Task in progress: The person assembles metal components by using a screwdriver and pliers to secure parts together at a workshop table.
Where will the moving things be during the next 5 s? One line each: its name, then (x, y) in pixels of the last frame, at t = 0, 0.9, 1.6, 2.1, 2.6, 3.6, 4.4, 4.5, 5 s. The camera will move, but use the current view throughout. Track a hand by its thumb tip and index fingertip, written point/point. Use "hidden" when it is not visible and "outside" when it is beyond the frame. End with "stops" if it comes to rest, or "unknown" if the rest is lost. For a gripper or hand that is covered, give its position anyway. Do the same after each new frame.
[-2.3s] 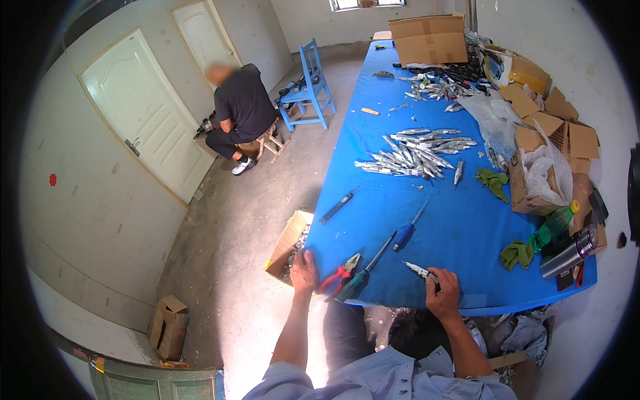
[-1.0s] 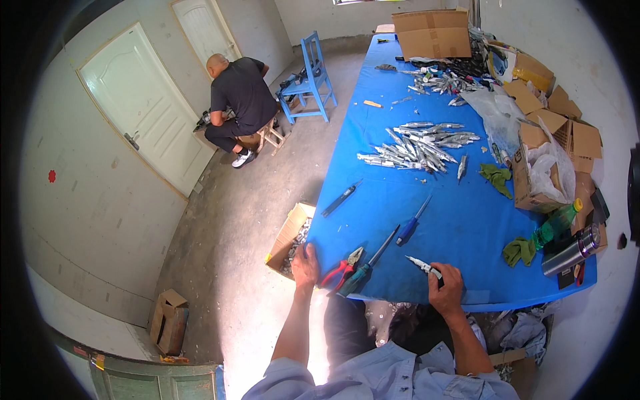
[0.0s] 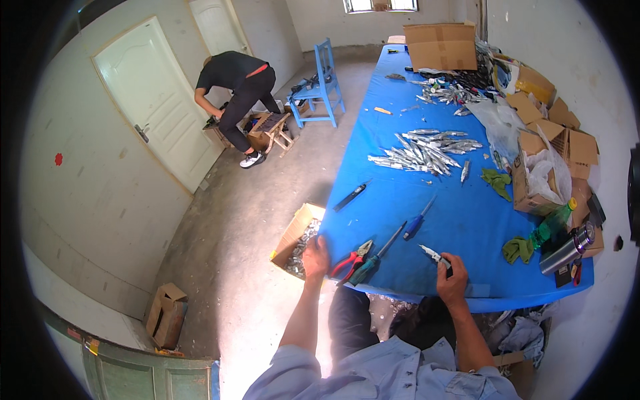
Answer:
small metal motor component with two prongs: (441, 260) (469, 283) (465, 289) (465, 296) (463, 300) (464, 301) (441, 319) (438, 322) (421, 316)
white tapered plastic housing piece: (430, 252) (467, 270) (478, 276) (478, 280) (476, 285) (479, 288) (445, 304) (440, 306) (414, 315)
left hand: (321, 237)/(316, 238) (320, 237)/(317, 238) (322, 236)/(318, 240) (319, 237)/(314, 238) (309, 233)/(306, 235) (304, 230)/(296, 232) (424, 315)/(441, 304) (420, 319)/(437, 308) (403, 317)/(412, 308)
right hand: (443, 263)/(444, 255) (473, 289)/(470, 279) (467, 291)/(469, 278) (471, 291)/(468, 281) (468, 293)/(465, 286) (474, 296)/(469, 288) (445, 305)/(429, 307) (441, 306)/(426, 310) (421, 323)/(424, 308)

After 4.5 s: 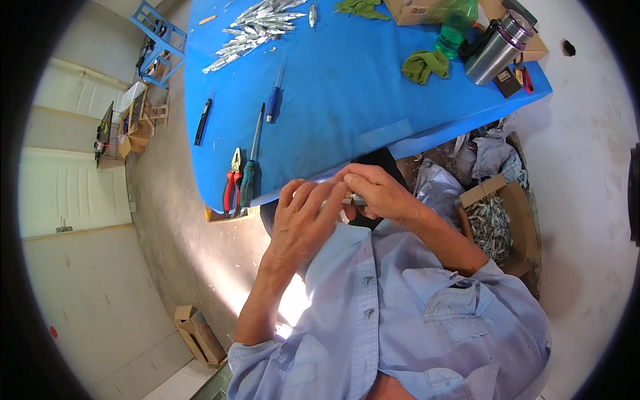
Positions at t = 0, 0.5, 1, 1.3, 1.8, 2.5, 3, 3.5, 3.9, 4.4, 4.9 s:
small metal motor component with two prongs: (356, 199) (330, 204) (326, 209) (323, 208) (318, 213) (312, 209) (312, 206) (312, 208) (311, 217) (321, 234) (323, 238)
white tapered plastic housing piece: (348, 178) (319, 207) (315, 213) (313, 213) (310, 215) (305, 212) (304, 211) (304, 212) (303, 221) (316, 237) (316, 242)
left hand: (332, 206)/(341, 184) (312, 214)/(311, 200) (315, 218)/(310, 208) (313, 223)/(305, 215) (310, 223)/(305, 214) (306, 220)/(299, 216) (306, 216)/(300, 215) (305, 218)/(300, 214) (300, 224)/(309, 225) (307, 236)/(322, 249) (315, 250)/(308, 236)
right hand: (348, 178)/(334, 191) (334, 212)/(325, 193) (331, 218)/(322, 199) (329, 217)/(324, 202) (325, 221)/(322, 207) (318, 217)/(315, 203) (317, 216)/(309, 198) (317, 214)/(306, 195) (316, 220)/(311, 207) (327, 235)/(326, 229) (325, 248)/(337, 243)

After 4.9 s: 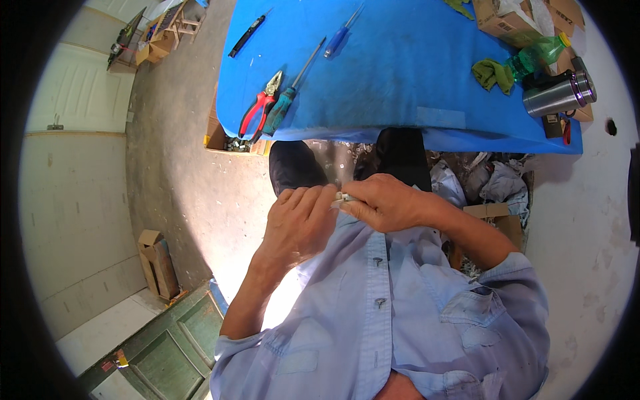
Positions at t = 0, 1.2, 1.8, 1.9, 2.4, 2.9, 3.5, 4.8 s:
small metal motor component with two prongs: (346, 197) (331, 192) (331, 179) (330, 179) (327, 158) (340, 167) (336, 178) (335, 182)
white tapered plastic housing piece: (337, 199) (320, 196) (322, 183) (321, 184) (312, 168) (300, 170) (300, 178) (301, 178)
left hand: (332, 207)/(332, 189) (322, 201)/(310, 202) (322, 192)/(313, 197) (322, 191)/(313, 198) (316, 178)/(313, 191) (308, 177)/(313, 175) (317, 180)/(317, 179) (317, 184)/(318, 184)
right hand: (345, 208)/(356, 207) (337, 202)/(342, 190) (335, 189)/(346, 181) (334, 187)/(345, 179) (329, 169)/(339, 161) (337, 174)/(341, 163) (335, 187)/(334, 171) (334, 194)/(327, 183)

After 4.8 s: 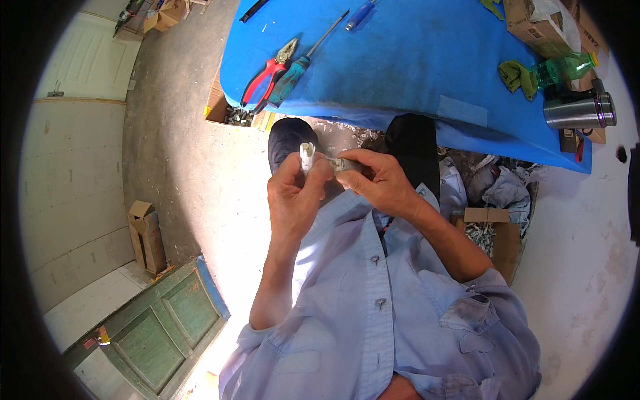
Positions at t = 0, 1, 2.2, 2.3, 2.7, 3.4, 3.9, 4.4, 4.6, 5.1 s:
small metal motor component with two prongs: (344, 164) (354, 177) (361, 153) (362, 150) (407, 81) (396, 70) (390, 69) (368, 62) (370, 63) (374, 64)
white tapered plastic housing piece: (307, 156) (306, 167) (321, 149) (321, 146) (256, 116) (266, 51) (264, 52) (247, 33) (353, 11) hidden
left hand: (324, 164)/(325, 164) (323, 173)/(330, 173) (337, 149)/(344, 151) (336, 146)/(344, 148) (272, 115)/(275, 123) (257, 63)/(254, 55) (252, 62)/(250, 60) (244, 49)/(248, 53) (343, 41)/(343, 42) (367, 104)/(362, 83)
right hand: (341, 178)/(334, 164) (353, 183)/(340, 171) (363, 156)/(354, 148) (365, 151)/(357, 142) (403, 83)/(402, 75) (397, 68)/(400, 65) (393, 68)/(396, 63) (367, 67)/(375, 61) (363, 74)/(370, 65) (379, 77)/(378, 68)

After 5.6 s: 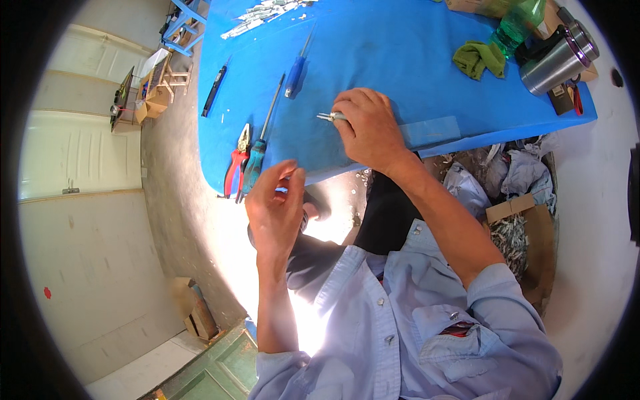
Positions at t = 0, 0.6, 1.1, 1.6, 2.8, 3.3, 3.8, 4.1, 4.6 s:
large green-handled screwdriver: (260, 143) (260, 143) (259, 145) (237, 184) (260, 123) (277, 96) (280, 108) (271, 113) (275, 89)
left hand: (299, 173)/(294, 163) (311, 138)/(307, 127) (259, 176)/(245, 164) (205, 204)/(205, 202) (219, 96)/(208, 121) (259, 45)/(235, 73) (261, 57)/(237, 87) (262, 65)/(239, 95) (286, 57)/(254, 83)
right hand: (340, 121)/(338, 113) (340, 125)/(336, 115) (342, 125)/(336, 115) (340, 124)/(337, 117) (339, 126)/(336, 118) (339, 129)/(335, 117) (339, 127)/(336, 118) (339, 127)/(337, 118) (305, 126)/(298, 97)

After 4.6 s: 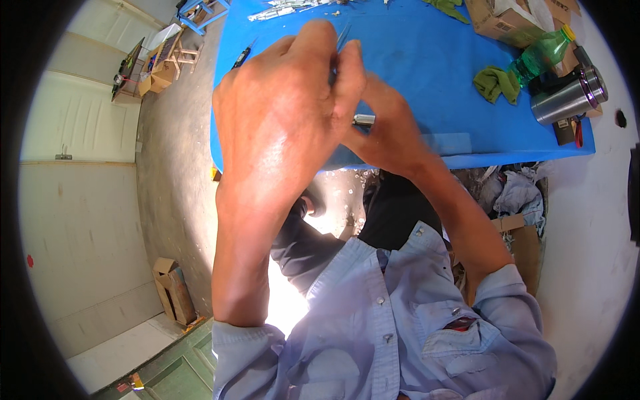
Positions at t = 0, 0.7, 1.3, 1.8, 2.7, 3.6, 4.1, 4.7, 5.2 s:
small metal motor component with two prongs: (364, 120) (352, 96) stops
large green-handled screwdriver: (335, 80) (358, 48) (346, 34) (332, 37) (332, 39) (326, 35) (347, 32) (445, 19) (417, 84)
red-handled pliers: hidden (247, 144) (250, 148) outside (286, 18) hidden outside (262, 108) (265, 116)
left hand: (352, 53)/(315, 69) (256, 140)/(232, 134) (254, 159)/(243, 160) (252, 52)/(200, 17) (260, 75)/(262, 24) unknown
right hand: (337, 121)/(335, 91) (311, 37)/(325, 43) (295, 33)/(311, 43) (289, 38)/(313, 46) (289, 36)/(298, 40) (287, 38)/(311, 44) (304, 30)/(326, 40) (394, 12)/(407, 19) (395, 87)/(398, 71)

